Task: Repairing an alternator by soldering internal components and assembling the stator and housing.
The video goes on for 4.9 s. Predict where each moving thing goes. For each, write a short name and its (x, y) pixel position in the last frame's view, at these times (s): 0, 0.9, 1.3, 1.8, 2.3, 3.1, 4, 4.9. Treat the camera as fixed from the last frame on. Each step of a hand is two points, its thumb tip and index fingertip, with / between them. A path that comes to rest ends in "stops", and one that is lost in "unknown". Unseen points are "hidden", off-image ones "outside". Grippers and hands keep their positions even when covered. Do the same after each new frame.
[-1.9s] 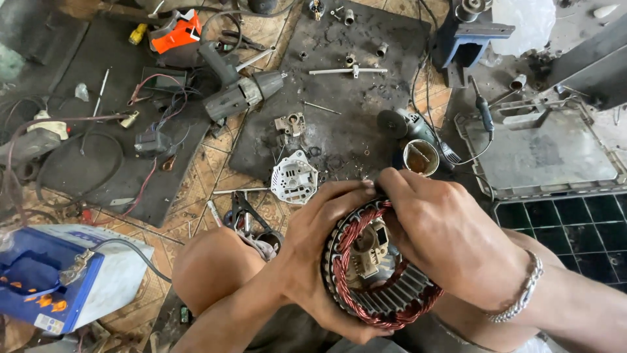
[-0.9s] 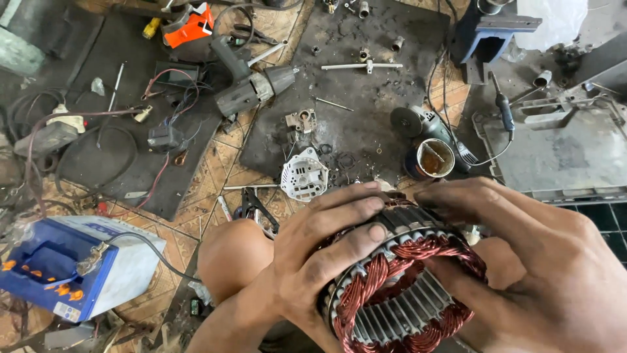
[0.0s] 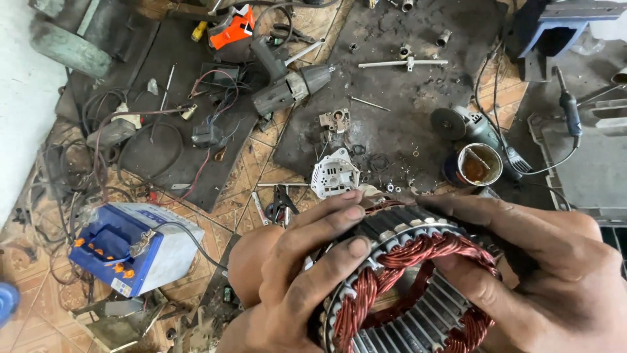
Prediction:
alternator stator with red copper windings: (411, 286) (369, 293) (375, 304) (368, 301) (355, 294) (397, 254) (397, 248) (384, 237)
left hand: (374, 322)/(360, 249) outside/(319, 216) outside/(328, 255) outside/(308, 246) outside/(302, 216) (400, 320)/(392, 201) (386, 319)/(384, 196) (363, 332)/(366, 189)
right hand: (454, 276)/(434, 209) (470, 297)/(416, 209) (449, 299)/(406, 221) (446, 310)/(412, 228) (439, 337)/(402, 220) (411, 211)/(406, 184) (411, 211)/(404, 192) (418, 200)/(408, 184)

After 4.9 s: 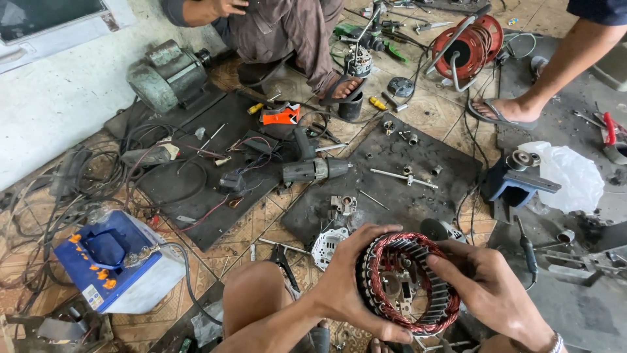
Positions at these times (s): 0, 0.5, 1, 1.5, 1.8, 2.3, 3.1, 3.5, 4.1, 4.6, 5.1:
alternator stator with red copper windings: (409, 282) (410, 283) (411, 282) (410, 283) (409, 283) (409, 283) (439, 286) (500, 286) (499, 305) (497, 339) outside
silver vented alternator housing: (330, 248) (330, 248) (330, 248) (330, 248) (330, 248) (330, 248) (330, 248) (330, 248) (330, 248) (338, 279) (388, 328)
left hand: (400, 330)/(407, 233) (400, 331)/(409, 234) (400, 331)/(409, 231) (400, 330)/(409, 230) (399, 330)/(408, 231) (401, 334)/(407, 232) (394, 331)/(398, 241) (343, 248)/(354, 240) (332, 260)/(338, 237) (332, 275)/(333, 275) (367, 346)/(373, 339)
right hand: (434, 266)/(425, 256) (435, 265)/(426, 255) (436, 266)/(428, 253) (436, 265)/(428, 256) (436, 265)/(427, 254) (435, 266)/(427, 255) (469, 276)/(466, 269) (535, 281)/(535, 271) (531, 295)/(530, 282) (532, 334)/(535, 318) outside

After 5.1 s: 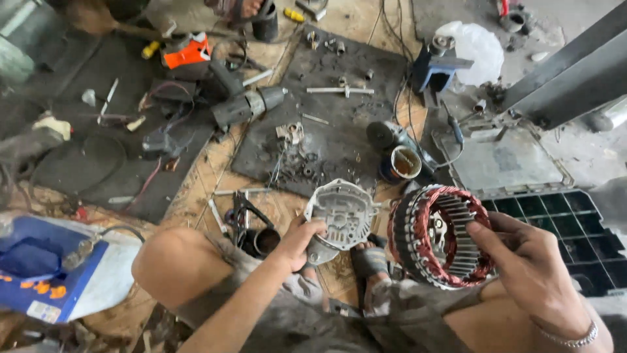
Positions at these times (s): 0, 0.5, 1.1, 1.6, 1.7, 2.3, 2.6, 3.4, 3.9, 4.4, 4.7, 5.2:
alternator stator with red copper windings: (441, 237) (420, 296) (395, 324) (392, 325) (390, 322) (364, 297) (358, 295) (365, 282) (386, 290) (384, 286) (382, 284) (382, 280)
silver vented alternator housing: (340, 218) (371, 286) (383, 308) (380, 320) (379, 317) (360, 263) (350, 251) (345, 264) (359, 285) (353, 284) stops
black-handled screwdriver: (360, 211) (360, 211) (360, 211) (360, 211) (360, 211) (360, 211) (360, 211) (473, 203) (431, 302) (423, 300) (421, 289) (422, 276)
left hand: (320, 227)/(324, 219) (369, 308)/(355, 240) (339, 310)/(355, 258) (348, 306)/(360, 264) (347, 303)/(359, 263) (330, 283)/(345, 252) (330, 280)/(337, 252) (336, 272)/(336, 254) (360, 273)/(355, 260) (358, 272)/(353, 258) (354, 270)/(352, 257) (352, 268)/(352, 256)
right hand: (476, 233)/(469, 219) (454, 296)/(454, 272) (428, 319)/(427, 298) (420, 320)/(432, 296) (417, 319)/(428, 296) (389, 292)/(399, 276) (550, 319)/(558, 317) (455, 219)/(466, 198) (445, 325)/(450, 299) (431, 317)/(425, 296) (425, 297)/(445, 258) (430, 291)/(442, 266)

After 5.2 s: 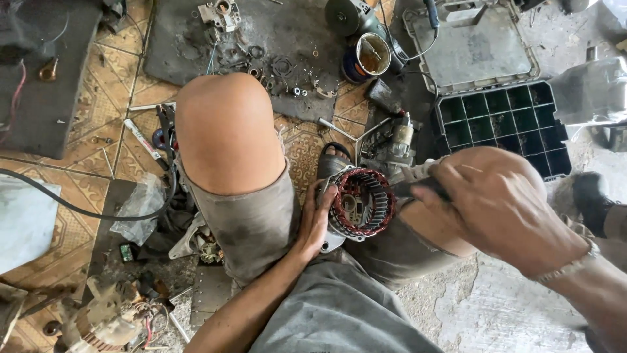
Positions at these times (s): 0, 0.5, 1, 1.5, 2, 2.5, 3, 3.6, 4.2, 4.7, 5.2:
alternator stator with red copper windings: (362, 202) (362, 204) (364, 204) (363, 205) (353, 197) (346, 202) (353, 202) (348, 196) (350, 201) (358, 204) (368, 206)
silver vented alternator housing: (343, 201) (342, 202) (344, 201) (343, 202) (335, 194) (332, 203) (333, 198) (329, 191) (328, 193) (331, 191) (339, 193)
black-handled screwdriver: (423, 186) (428, 183) (424, 189) (431, 190) (429, 192) (424, 197) (429, 196) (424, 172) (424, 188) (412, 197) (427, 204)
left hand: (332, 193)/(328, 182) (333, 194)/(328, 182) (334, 195)/(330, 182) (334, 196)/(328, 181) (323, 184)/(321, 173) (318, 189)/(319, 178) (328, 195)/(320, 180) (325, 194)/(315, 172) (337, 205)/(320, 174) (350, 214)/(323, 174) (359, 219)/(330, 176)
right hand: (425, 203)/(436, 176) (430, 204)/(422, 181) (419, 212)/(422, 186) (419, 221)/(431, 163) (409, 204)/(417, 163) (410, 200)/(424, 177) (420, 201)/(430, 181) (409, 201)/(416, 154) (411, 214)/(413, 194) (444, 213)/(419, 207) (443, 223)/(422, 208)

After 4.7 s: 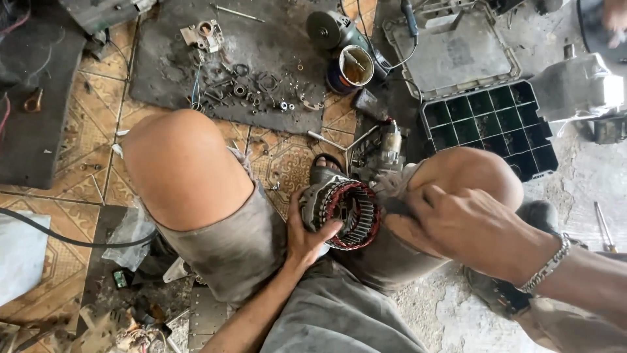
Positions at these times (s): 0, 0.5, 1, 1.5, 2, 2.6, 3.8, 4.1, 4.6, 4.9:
alternator stator with red copper windings: (350, 215) (359, 216) (355, 221) (330, 212) (312, 205) (316, 200) (333, 247) (334, 258) (337, 259) (343, 254)
silver vented alternator housing: (321, 204) (330, 206) (326, 211) (304, 206) (293, 205) (293, 195) (315, 224) (318, 230) (323, 233) (328, 230)
black-handled screwdriver: (400, 206) (414, 210) (405, 216) (407, 195) (329, 168) (328, 159) stops
left hand: (342, 226)/(313, 188) (351, 231)/(319, 190) (346, 230)/(318, 191) (320, 222)/(290, 193) (287, 219)/(283, 191) (294, 211)/(282, 185) (315, 255)/(306, 207) (315, 266)/(311, 212) (324, 268)/(319, 219) (318, 251)/(321, 219)
right hand: (433, 220)/(408, 215) (434, 229)/(412, 215) (434, 232)/(404, 203) (444, 213)/(442, 187) (341, 177)/(338, 162) (295, 118)/(296, 111) (330, 268)/(334, 264) (327, 276)/(326, 269) (345, 298)/(335, 281) (330, 296)/(329, 282)

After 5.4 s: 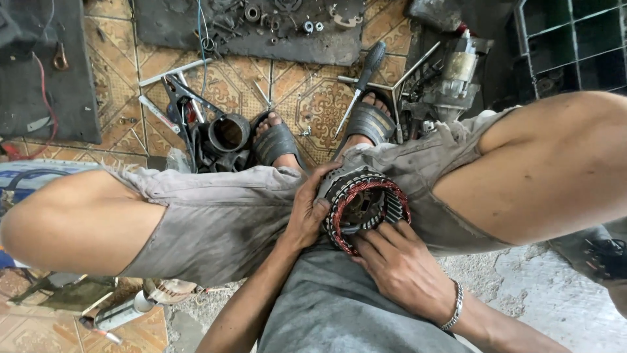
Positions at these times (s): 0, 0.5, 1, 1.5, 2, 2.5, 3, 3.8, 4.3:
alternator stator with red copper windings: (367, 212) (369, 215) (365, 216) (362, 216) (360, 208) (357, 195) (356, 179) (352, 182) (356, 217)
silver vented alternator housing: (351, 182) (344, 183) (341, 183) (342, 183) (342, 176) (338, 164) (332, 155) (330, 154) (332, 193)
left hand: (324, 204)/(341, 167) (331, 213)/(341, 168) (331, 214)/(342, 169) (324, 216)/(341, 166) (324, 200)/(338, 161) (334, 206)/(339, 149) (324, 185)/(334, 139) (345, 205)/(340, 143) (357, 266)/(348, 175)
right hand: (357, 260)/(353, 240) (359, 263)/(363, 247) (356, 264)/(352, 242) (363, 253)/(357, 227) (357, 225)/(355, 217) (351, 200)/(342, 187) (353, 188)/(349, 177) (352, 187)/(346, 177) (356, 224)/(351, 213)

